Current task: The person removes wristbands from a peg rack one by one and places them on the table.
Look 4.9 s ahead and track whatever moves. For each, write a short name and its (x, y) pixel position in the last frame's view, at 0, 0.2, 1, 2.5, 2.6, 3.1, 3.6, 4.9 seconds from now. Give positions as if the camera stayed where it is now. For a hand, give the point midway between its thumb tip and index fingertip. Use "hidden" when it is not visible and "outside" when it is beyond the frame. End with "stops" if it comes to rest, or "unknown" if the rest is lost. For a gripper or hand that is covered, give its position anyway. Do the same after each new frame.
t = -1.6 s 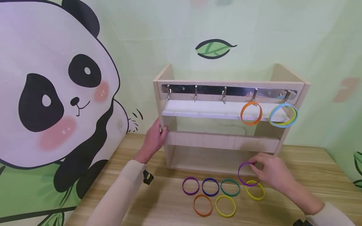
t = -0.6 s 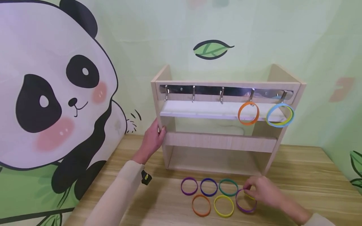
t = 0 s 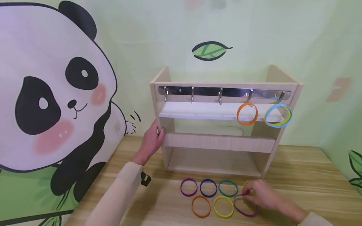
right hand: (236, 190) (234, 190) (236, 185) (252, 123) (253, 119) (248, 108) (245, 106) (248, 107)

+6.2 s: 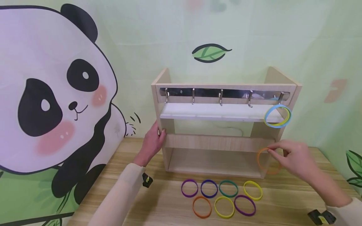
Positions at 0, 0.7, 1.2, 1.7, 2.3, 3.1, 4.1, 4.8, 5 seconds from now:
orange wristband: (269, 161) (274, 178) (280, 186) (281, 188) (279, 188) stops
right hand: (259, 148) (263, 165) (268, 170) (268, 173) (265, 175) (265, 174) (277, 146) (283, 120) (282, 114)

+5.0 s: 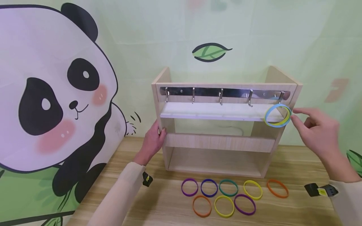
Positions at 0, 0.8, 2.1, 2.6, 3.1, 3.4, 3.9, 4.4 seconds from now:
light blue wristband: (278, 116) (278, 115) (280, 117) (283, 118) (285, 124) (285, 131) (286, 144) (285, 161)
right hand: (282, 113) (275, 108) (276, 107) (279, 107) (279, 112) (279, 119) (277, 131) (276, 149)

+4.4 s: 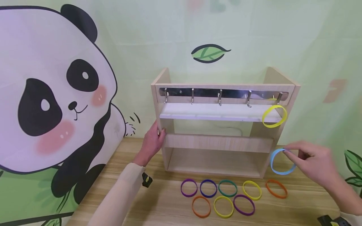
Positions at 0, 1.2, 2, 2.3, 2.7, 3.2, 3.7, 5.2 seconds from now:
light blue wristband: (283, 161) (271, 198) (271, 204) stops
right hand: (275, 149) (261, 183) (260, 190) (261, 191) (264, 191) (265, 184) (270, 165) (276, 112)

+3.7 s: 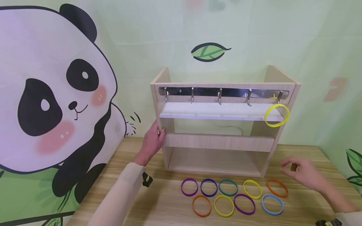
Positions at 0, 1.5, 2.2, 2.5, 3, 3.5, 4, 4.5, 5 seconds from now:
yellow wristband: (277, 116) (277, 116) (276, 115) (278, 117) (284, 120) (285, 137) (286, 161) (293, 181) (302, 193)
right hand: (270, 164) (277, 111) (273, 107) (274, 108) (280, 109) (279, 126) (277, 149) (282, 167) (290, 178)

